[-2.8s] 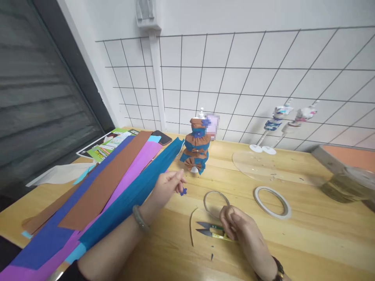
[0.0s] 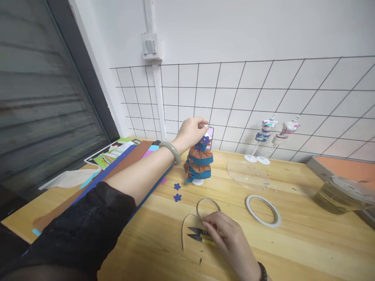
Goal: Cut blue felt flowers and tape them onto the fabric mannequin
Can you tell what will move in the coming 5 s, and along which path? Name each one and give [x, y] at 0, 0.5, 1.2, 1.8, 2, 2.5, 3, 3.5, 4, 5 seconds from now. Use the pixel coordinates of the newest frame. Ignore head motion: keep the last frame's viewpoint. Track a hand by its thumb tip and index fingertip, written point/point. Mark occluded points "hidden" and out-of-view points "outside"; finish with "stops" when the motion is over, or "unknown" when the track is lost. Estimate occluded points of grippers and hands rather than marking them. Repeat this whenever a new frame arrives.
left hand: [209, 127]/[210, 125] [208, 126]/[209, 120] [200, 170]/[197, 171] [196, 170]/[197, 169] [210, 186]/[209, 189] [206, 184]/[204, 183] [202, 183]/[199, 185] [202, 183]/[199, 186] [202, 183]/[200, 185] [200, 169]/[196, 171]
right hand: [208, 224]/[204, 228] [208, 225]/[208, 233] [215, 211]/[215, 210] [217, 207]/[218, 205] [219, 205]/[219, 202] [210, 193]/[215, 190] [205, 179]/[207, 182] [207, 184]/[206, 180] [207, 186]/[205, 181] [208, 175]/[206, 165]

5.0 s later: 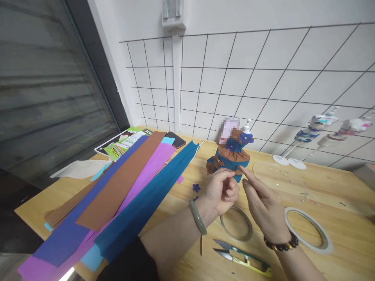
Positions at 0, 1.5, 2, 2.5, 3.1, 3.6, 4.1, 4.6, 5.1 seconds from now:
blue felt flower: [196, 187] [196, 187] [196, 187] [200, 191] [205, 196] [208, 200] [207, 199] [208, 198] [203, 193]
left hand: [237, 175]/[231, 177] [255, 193]/[250, 191] [197, 198]/[193, 198] [198, 198]/[198, 201] [206, 201]/[205, 199] [210, 201]/[214, 190] [208, 197]/[213, 188] [203, 195]/[213, 188] [199, 191]/[208, 185]
right hand: [245, 183]/[240, 169] [258, 176]/[258, 167] [246, 186]/[243, 193] [213, 201]/[205, 194] [209, 200]/[204, 188] [210, 201]/[209, 186] [212, 202]/[210, 186] [213, 202]/[211, 186] [213, 205]/[209, 189]

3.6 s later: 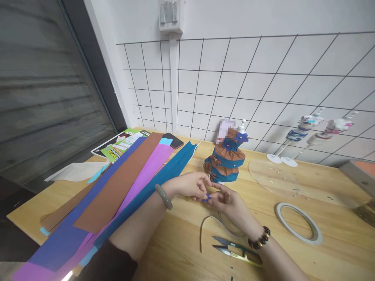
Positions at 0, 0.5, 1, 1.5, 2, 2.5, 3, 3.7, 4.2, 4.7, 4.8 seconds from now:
blue felt flower: [207, 198] [206, 197] [206, 196] [202, 192] [205, 195] [225, 179] [242, 167] [236, 166] [235, 166] [233, 166] [232, 165]
left hand: [208, 199]/[212, 189] [206, 195]/[211, 187] [202, 193]/[211, 186] [198, 190]/[206, 183] [204, 193]/[209, 185] [220, 175]/[216, 184] [233, 170]/[231, 173] [232, 170]/[228, 176] stops
right hand: [208, 198]/[207, 185] [210, 199]/[208, 185] [211, 200]/[209, 184] [212, 203]/[207, 188] [213, 193]/[213, 197] [229, 183]/[232, 180] [246, 172]/[248, 164] [241, 169]/[243, 161] stops

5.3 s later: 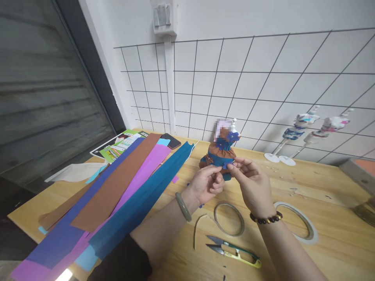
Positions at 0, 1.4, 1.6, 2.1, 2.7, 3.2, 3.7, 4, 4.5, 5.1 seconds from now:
blue felt flower: [225, 166] [226, 163] [226, 163] [226, 163] [228, 164] [229, 163] [229, 164] [229, 164] [191, 243] hidden
left hand: [222, 169]/[219, 175] [223, 174]/[222, 178] [227, 178]/[234, 178] [229, 172]/[226, 181] [225, 170]/[226, 165] [225, 169]/[227, 169] [222, 164]/[222, 165] [224, 166]/[225, 167] [212, 151]/[211, 154] [192, 142]/[191, 144]
right hand: [229, 166]/[234, 160] [254, 158]/[254, 162] [252, 159]/[253, 160] [245, 161]/[246, 160] [232, 167]/[236, 159] [232, 167]/[236, 160] [234, 166]/[238, 160] [233, 166]/[237, 160] [246, 162]/[247, 158] [186, 251]/[184, 257]

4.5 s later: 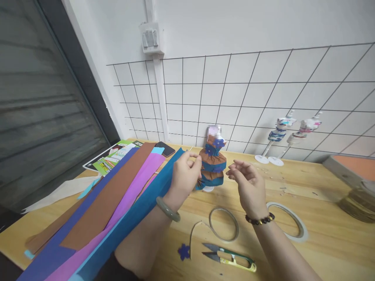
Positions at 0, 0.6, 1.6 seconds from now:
blue felt flower: [184, 251] hidden [207, 200]
left hand: [201, 158]/[201, 161] [182, 150]/[182, 152] [209, 203]/[200, 206]
right hand: [234, 166]/[234, 163] [181, 262]/[179, 268] [208, 202]/[214, 200]

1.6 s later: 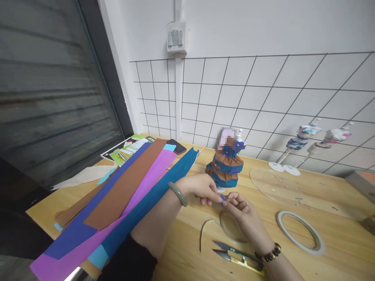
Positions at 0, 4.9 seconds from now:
right hand: [224, 200]/[228, 200] [245, 225]/[239, 224]

